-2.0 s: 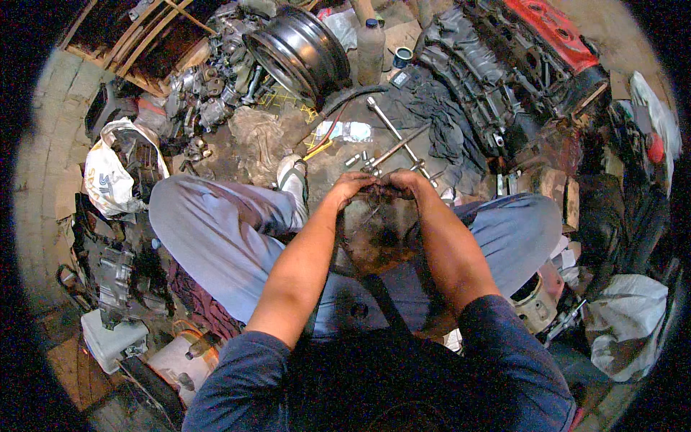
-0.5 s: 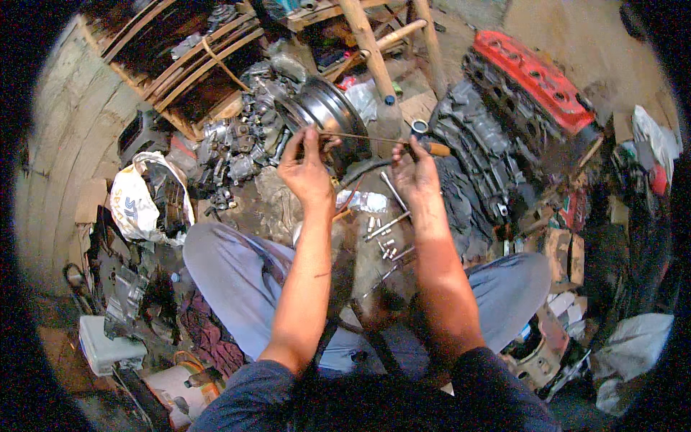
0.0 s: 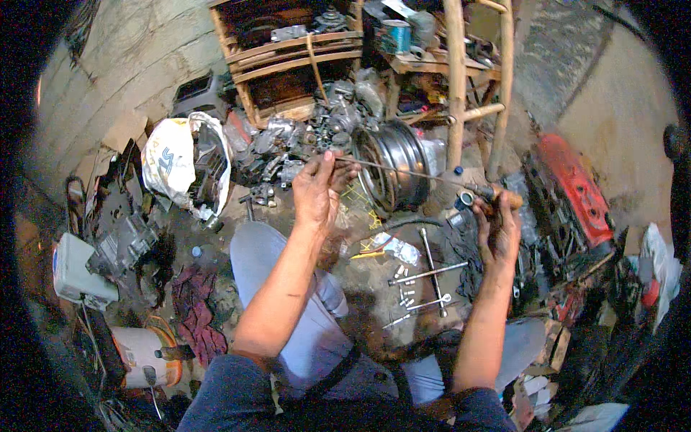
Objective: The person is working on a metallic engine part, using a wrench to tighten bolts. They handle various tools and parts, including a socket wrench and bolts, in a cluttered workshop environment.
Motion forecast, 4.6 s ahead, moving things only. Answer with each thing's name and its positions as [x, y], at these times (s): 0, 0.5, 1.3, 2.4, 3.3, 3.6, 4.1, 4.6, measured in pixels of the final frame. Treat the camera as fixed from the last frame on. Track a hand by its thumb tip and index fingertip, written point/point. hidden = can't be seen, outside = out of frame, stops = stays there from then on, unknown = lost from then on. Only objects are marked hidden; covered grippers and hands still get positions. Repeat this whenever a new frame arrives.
long screwdriver with wooden handle: [434, 178] [355, 182] [209, 240] [169, 431] hidden hidden hidden hidden
left hand: [329, 153]/[339, 154] [260, 163]/[263, 159] [139, 255]/[143, 250] outside unknown
right hand: [505, 195]/[495, 190] [447, 212]/[454, 190] [302, 228]/[284, 215] [209, 395]/[189, 395] unknown

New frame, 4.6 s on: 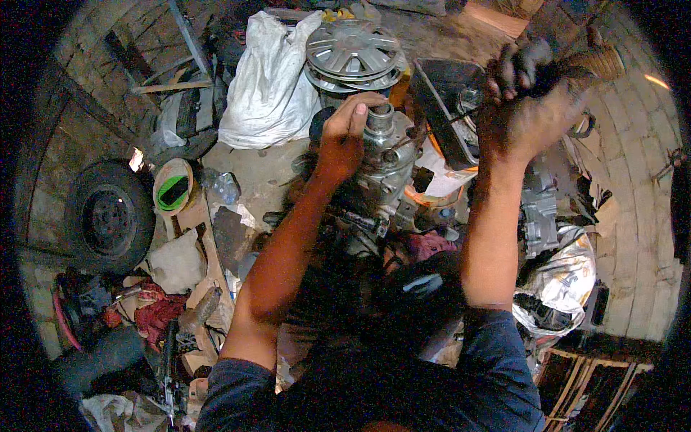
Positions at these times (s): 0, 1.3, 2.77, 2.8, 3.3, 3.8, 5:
long screwdriver with wooden handle: [491, 106] [472, 91] [506, 164] [507, 170] [481, 218] [493, 247] [422, 268]
left hand: [361, 102]/[380, 103] [382, 115]/[386, 105] [384, 106]/[388, 100] [386, 104]/[389, 100] [382, 101]/[377, 104] [362, 97]/[364, 106] [361, 100]/[371, 115]
right hand: [600, 70]/[552, 50] [509, 22]/[501, 27] [611, 139]/[609, 123] [614, 155]/[612, 139] [565, 285]/[560, 248] [514, 302]/[518, 278] [440, 331]/[428, 327]

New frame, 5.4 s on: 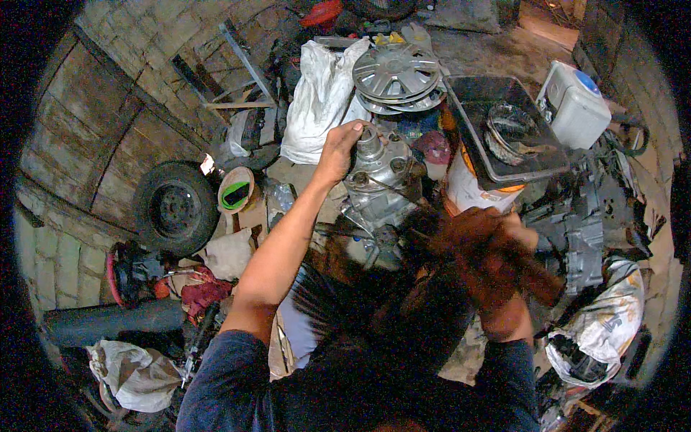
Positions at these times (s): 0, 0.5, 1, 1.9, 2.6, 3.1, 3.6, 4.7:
long screwdriver with wooden handle: [459, 229] [451, 185] [449, 99] [445, 98] [456, 103] [423, 90] [420, 92] [398, 78]
left hand: [361, 124]/[376, 137] [362, 129]/[375, 137] [379, 126]/[386, 131] [380, 124]/[388, 123] [380, 126]/[387, 123] [378, 126]/[384, 125] stops
right hand: [451, 260]/[460, 251] [475, 136]/[489, 133] [412, 124]/[418, 125] [400, 140]/[408, 135] [409, 142]/[418, 138] [388, 144]/[394, 136] [384, 145]/[390, 136] [379, 138]/[382, 118]

